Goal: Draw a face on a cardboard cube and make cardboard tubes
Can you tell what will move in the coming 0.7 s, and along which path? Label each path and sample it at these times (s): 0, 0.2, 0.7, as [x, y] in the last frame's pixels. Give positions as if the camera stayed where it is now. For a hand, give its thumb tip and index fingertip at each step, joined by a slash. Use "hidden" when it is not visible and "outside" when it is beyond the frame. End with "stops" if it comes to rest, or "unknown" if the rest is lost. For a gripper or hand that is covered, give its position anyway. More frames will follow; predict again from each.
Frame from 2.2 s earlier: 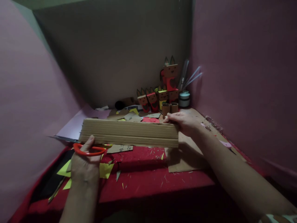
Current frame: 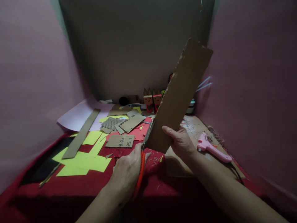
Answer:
wide cardboard strip: [179, 96] [175, 102] [174, 101]
left hand: [146, 153]/[142, 151] [144, 154]/[140, 149] [146, 160]/[139, 145]
right hand: [163, 127]/[163, 120] [161, 128]/[160, 122] [158, 131]/[158, 124]

